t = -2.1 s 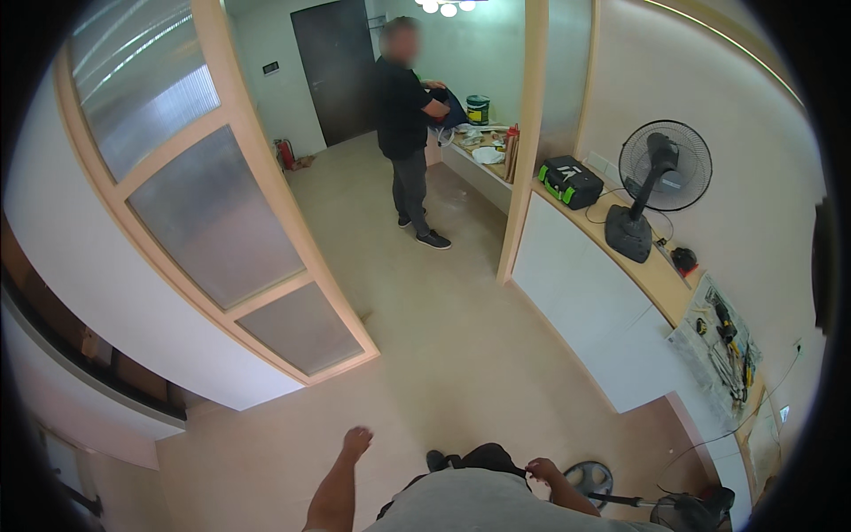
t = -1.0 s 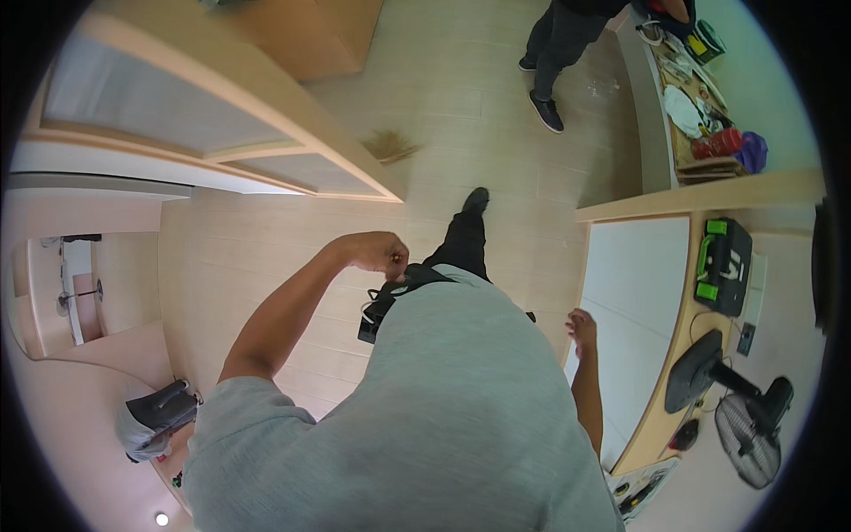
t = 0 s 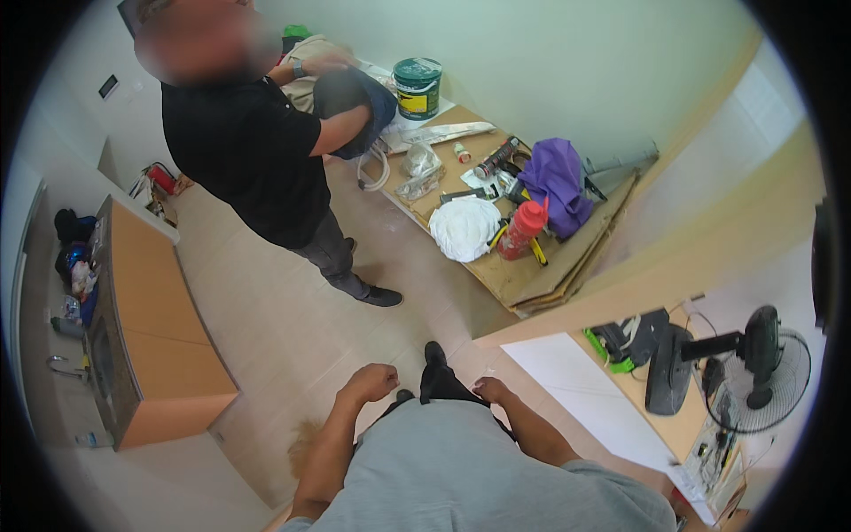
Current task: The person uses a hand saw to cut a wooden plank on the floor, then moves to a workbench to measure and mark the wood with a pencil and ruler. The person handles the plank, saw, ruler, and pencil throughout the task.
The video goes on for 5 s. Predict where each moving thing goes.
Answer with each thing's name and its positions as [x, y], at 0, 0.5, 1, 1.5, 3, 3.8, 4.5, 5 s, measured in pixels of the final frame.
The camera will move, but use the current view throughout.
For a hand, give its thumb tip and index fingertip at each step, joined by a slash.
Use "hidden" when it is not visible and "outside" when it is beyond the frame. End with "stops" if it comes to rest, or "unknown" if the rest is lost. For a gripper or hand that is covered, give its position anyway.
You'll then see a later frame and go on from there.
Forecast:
left hand: [393, 384]/[390, 379] [370, 376]/[375, 371] [359, 376]/[365, 366] [355, 381]/[356, 374] [287, 415]/[291, 413] [309, 394]/[314, 392] [353, 315]/[360, 313] [446, 351]/[443, 348]
right hand: [471, 390]/[476, 386] [479, 362]/[486, 365] [467, 357]/[473, 361] [471, 349]/[473, 351] [397, 354]/[401, 356] [456, 373]/[457, 377] [446, 440]/[441, 440] [373, 456]/[371, 457]

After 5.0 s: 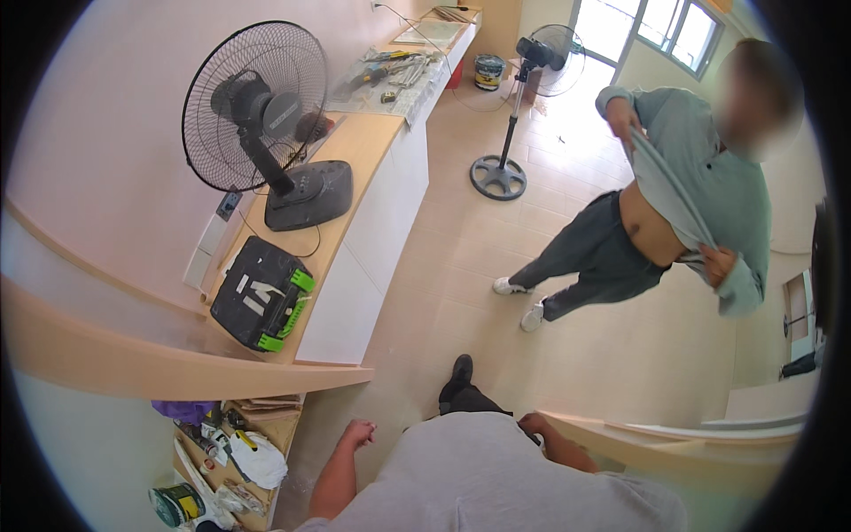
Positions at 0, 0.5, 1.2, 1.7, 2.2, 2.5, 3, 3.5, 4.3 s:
yellow pencil: hidden hidden [455, 153] [534, 153] [579, 139] [619, 98] [618, 60] [606, 50] [552, 7]
left hand: [378, 426]/[377, 428] [376, 359]/[372, 356] [454, 155]/[459, 158] [531, 151]/[537, 157] [576, 135]/[579, 141] [614, 96]/[619, 98] [616, 60]/[620, 59] [604, 51]/[603, 49] [550, 9]/[548, 8]
right hand: [516, 425]/[518, 424] [536, 346]/[535, 346] [518, 267]/[518, 270] [502, 282]/[500, 286] [569, 243]/[567, 247] [591, 245]/[590, 247] [626, 169]/[624, 172] [624, 134]/[623, 137] [579, 95]/[578, 96]

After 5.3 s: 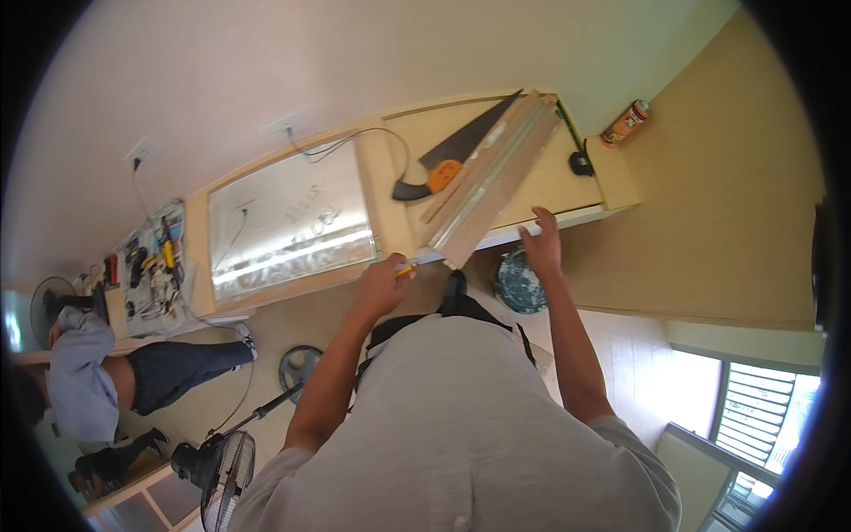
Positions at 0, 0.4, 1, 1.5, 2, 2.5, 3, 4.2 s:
yellow pencil: [404, 270] [418, 251] stops
left hand: [412, 274]/[403, 260] [428, 251]/[407, 240] [430, 253]/[413, 250] [434, 253]/[419, 244] [433, 253]/[419, 245] [435, 252]/[426, 250] stops
right hand: [522, 231]/[534, 210] [501, 172]/[528, 138] stops

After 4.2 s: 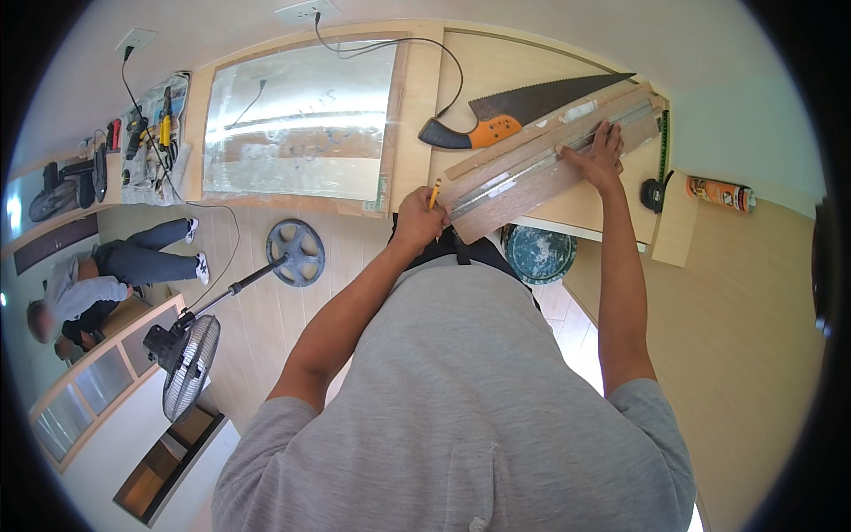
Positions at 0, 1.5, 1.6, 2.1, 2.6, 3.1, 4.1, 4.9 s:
long metal ruler: [549, 157] [554, 153] [552, 155] [533, 158] [531, 144] [533, 143] [529, 152] [528, 153]
left hand: [448, 209]/[444, 202] [437, 205]/[435, 204] [437, 206]/[436, 203] [440, 209]/[436, 207] [453, 187]/[452, 186] stops

